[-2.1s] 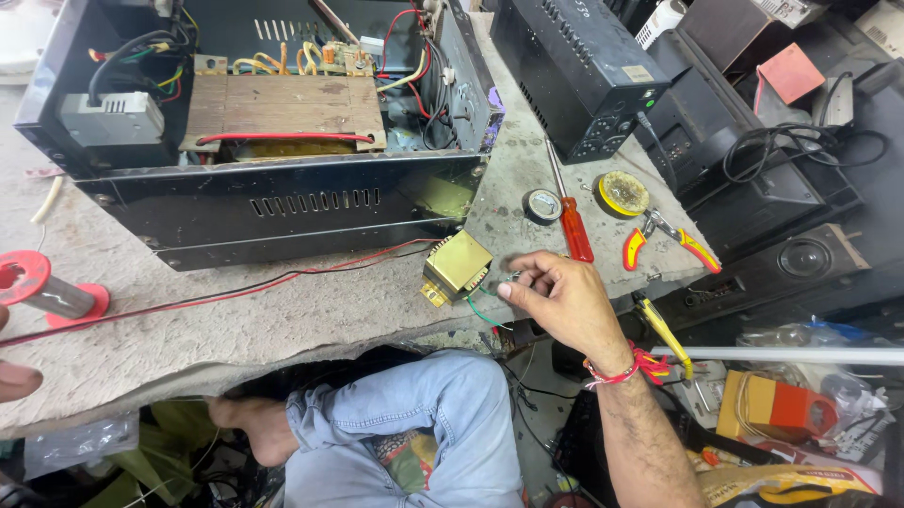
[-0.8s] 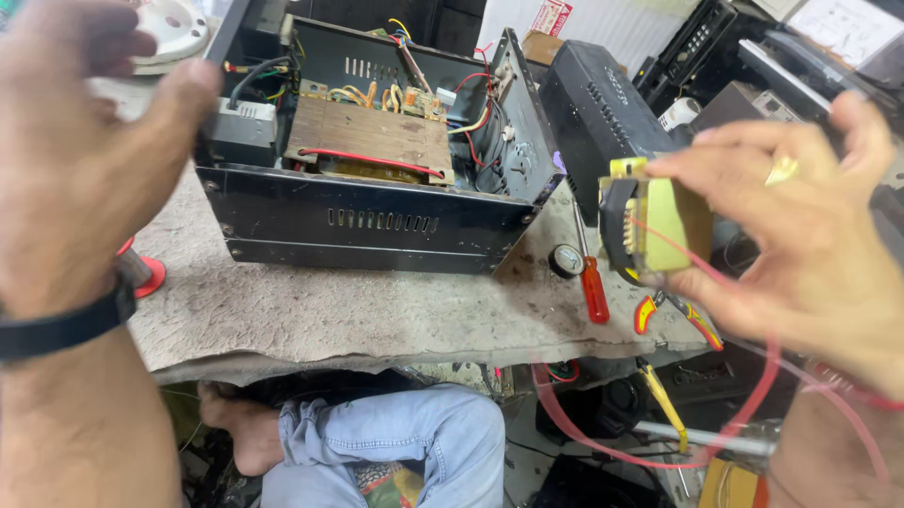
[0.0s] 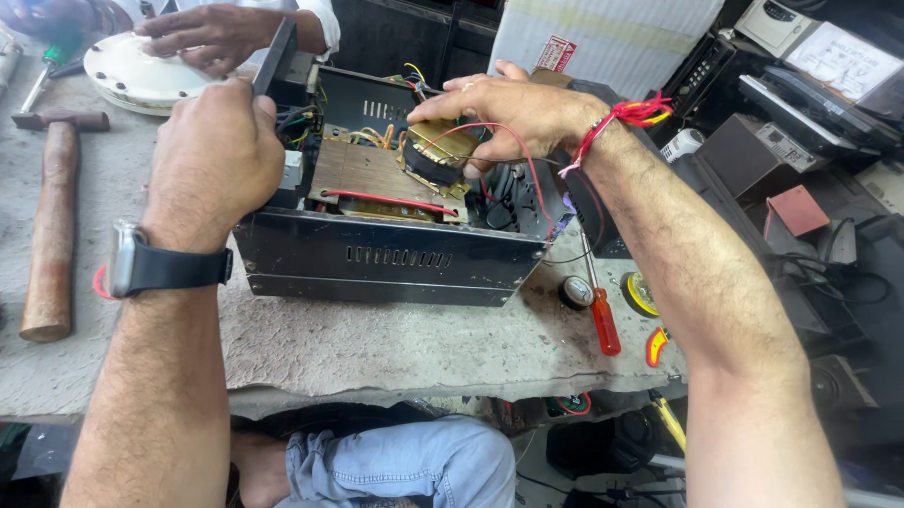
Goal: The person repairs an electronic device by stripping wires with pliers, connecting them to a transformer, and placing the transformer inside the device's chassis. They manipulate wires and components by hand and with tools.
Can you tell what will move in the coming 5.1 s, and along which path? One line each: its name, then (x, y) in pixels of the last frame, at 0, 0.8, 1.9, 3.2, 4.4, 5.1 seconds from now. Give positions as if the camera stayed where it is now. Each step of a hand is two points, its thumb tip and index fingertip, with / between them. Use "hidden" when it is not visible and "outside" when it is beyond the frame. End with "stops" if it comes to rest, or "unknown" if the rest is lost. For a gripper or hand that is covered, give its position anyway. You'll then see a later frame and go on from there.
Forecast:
small brass-coloured transformer with wires: (436, 151) (427, 184) stops
open black metal device chassis: (395, 176) (389, 174) (390, 209) (358, 183) stops
left hand: (266, 99)/(254, 110) (355, 239)/(224, 234) (350, 289)/(261, 243) (463, 175)/(445, 159) (466, 177)/(459, 166) (507, 152)/(497, 123)
right hand: (478, 177)/(418, 116) (546, 95)/(528, 141) (626, 137)/(600, 137) (509, 170)/(502, 158) (489, 168)/(489, 153) (511, 150)/(502, 152)

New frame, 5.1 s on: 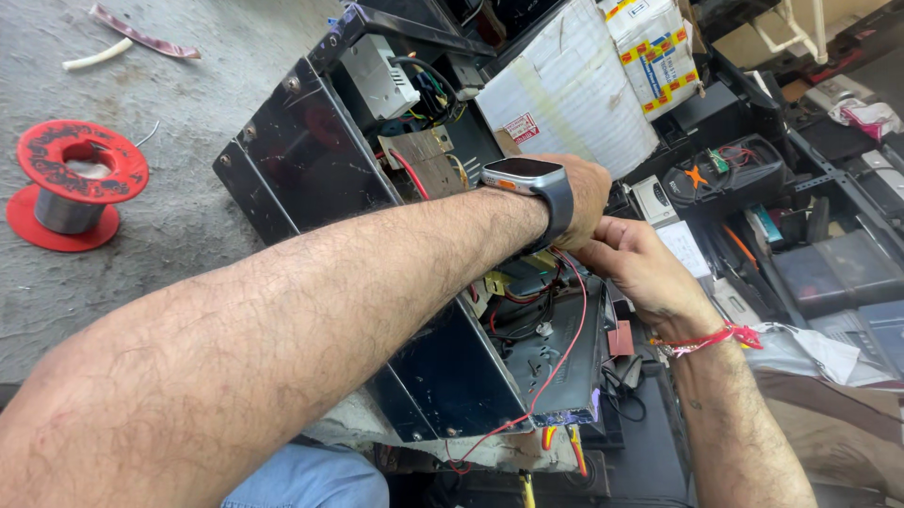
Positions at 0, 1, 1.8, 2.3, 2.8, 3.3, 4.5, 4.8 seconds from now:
left hand: (567, 247)/(565, 214) (555, 247)/(549, 221) (559, 242)/(546, 220) (546, 240)/(543, 218) (549, 245)/(545, 216) (555, 231)/(552, 214) (555, 241)/(561, 216) (554, 239)/(559, 212)
right hand: (570, 247)/(554, 240) (578, 260)/(578, 242) (579, 229)/(572, 246) (590, 250)/(576, 232) (575, 252)/(579, 238) (603, 227)/(603, 222) (599, 235)/(597, 215) (587, 251)/(575, 235)

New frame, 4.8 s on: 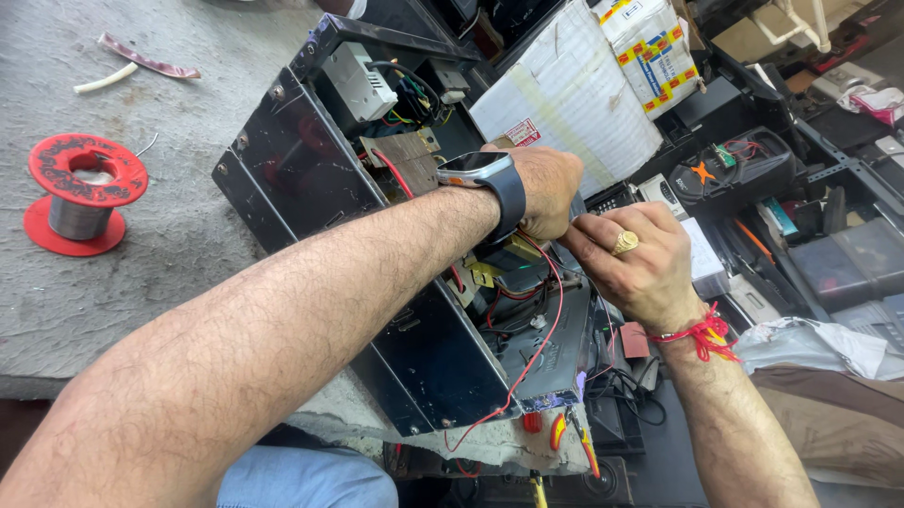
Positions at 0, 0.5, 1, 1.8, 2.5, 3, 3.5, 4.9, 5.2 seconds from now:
left hand: (540, 233)/(546, 207) (549, 230)/(547, 207) (546, 239)/(547, 206) (551, 235)/(544, 206) (543, 239)/(546, 207) (564, 248)/(554, 201) (542, 238)/(542, 211) stops
right hand: (573, 242)/(559, 227) (561, 223)/(558, 239) (579, 242)/(562, 226) (560, 245)/(564, 228) (577, 237)/(578, 213) (564, 236)/(566, 243) (567, 252)/(572, 237) (566, 248)/(567, 231) (569, 253)/(573, 239)

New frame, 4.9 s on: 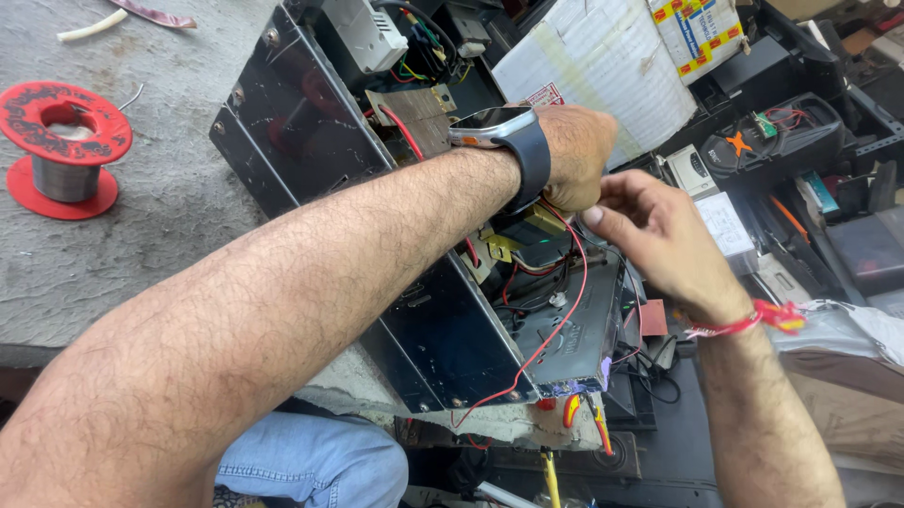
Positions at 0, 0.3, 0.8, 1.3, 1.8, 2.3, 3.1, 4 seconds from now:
left hand: (571, 210)/(574, 164) (564, 209)/(569, 177) (567, 205)/(574, 169) (567, 212)/(570, 176) (565, 212)/(570, 177) (578, 196)/(584, 165) (596, 217)/(601, 200) (544, 204)/(542, 190)
right hand: (588, 218)/(590, 201) (592, 223)/(597, 208) (599, 187)/(582, 196) (593, 211)/(593, 200) (596, 202)/(590, 206) (592, 196)/(593, 201) (577, 211)/(587, 201) (578, 184)/(571, 196)

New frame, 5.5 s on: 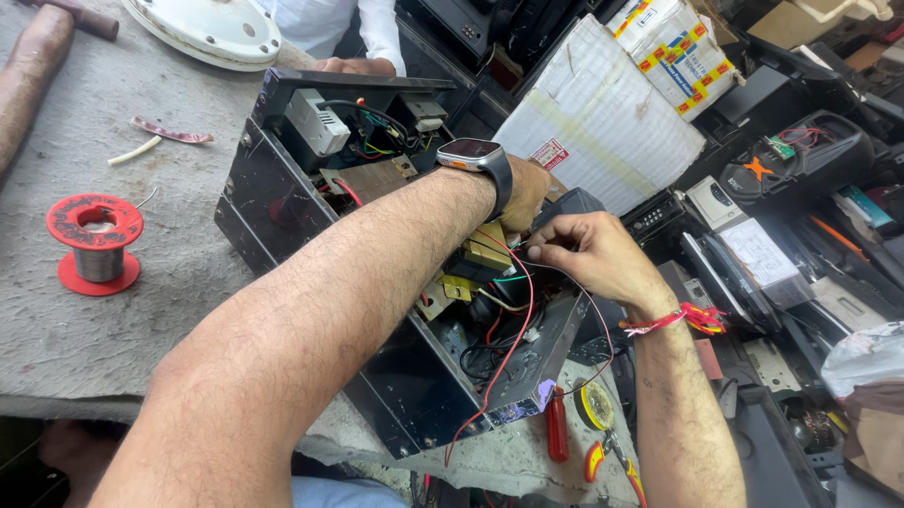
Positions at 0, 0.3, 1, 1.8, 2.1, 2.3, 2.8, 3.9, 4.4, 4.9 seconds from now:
open black metal device chassis: (420, 289) (420, 289) (420, 289) (441, 302) (408, 267) (427, 283) (427, 283) (448, 265) (471, 242) (463, 238)
red spool of solder wire: (97, 247) (97, 247) (97, 247) (97, 247) (97, 247) (83, 232) (41, 192) hidden (102, 177) (102, 177)
left hand: (507, 243)/(517, 213) (513, 241)/(516, 221) (515, 254)/(523, 252) (520, 221)/(507, 150) (290, 266)/(209, 172) (182, 201)/(125, 125) (95, 206)/(33, 132) (346, 65)/(295, 107) (414, 122)/(380, 142) (426, 93)/(410, 85)
right hand: (535, 255)/(530, 252) (535, 272)/(531, 265) (542, 279)/(538, 270) (616, 249)/(589, 247) (628, 267)/(585, 256) (630, 367)/(613, 333) outside/(570, 469) (503, 403)/(581, 368) (599, 320)/(571, 338) (672, 239)/(669, 247)

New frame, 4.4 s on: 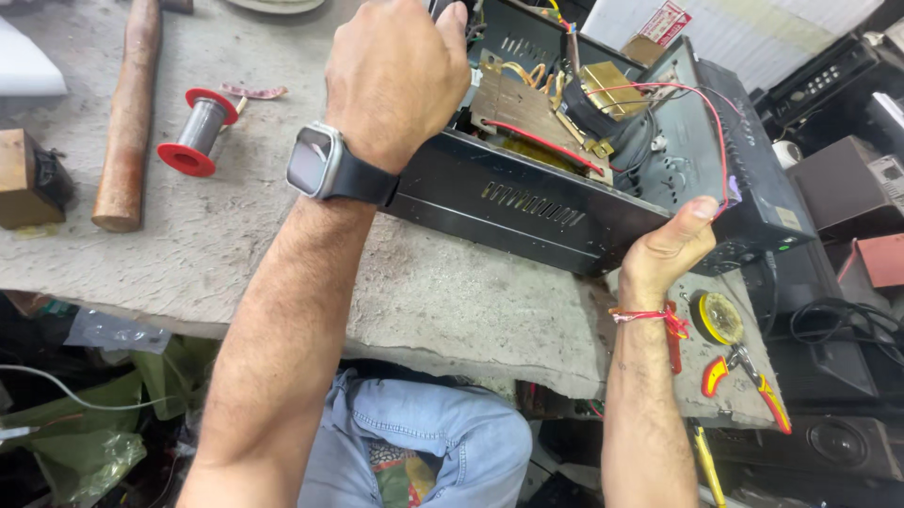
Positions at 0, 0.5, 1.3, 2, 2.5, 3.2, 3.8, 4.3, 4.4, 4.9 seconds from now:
small brass-coloured transformer with wires: (605, 99) (605, 99) (627, 135) (622, 246) (627, 242) (626, 252) (596, 248) (615, 230) (630, 191) (580, 146)
open black metal device chassis: (544, 141) (536, 139) (558, 146) (599, 182) (584, 166) (578, 178) (567, 179) (587, 173) (584, 171) (598, 171)
left hand: (457, 10)/(428, 46) outside (446, 50)/(433, 33) (444, 136)/(428, 69) (436, 137)/(409, 66) outside (565, 158)/outside (664, 7)/outside outside (711, 6)/outside
right hand: (708, 203)/(675, 231) (808, 78)/(805, 93) (583, 185)/(656, 85) (572, 271)/(671, 205) (579, 271)/(700, 227) (585, 284)/(695, 225) (571, 290)/(642, 189) (589, 269)/(659, 177) (600, 236)/(684, 136) (540, 195)/(628, 100)

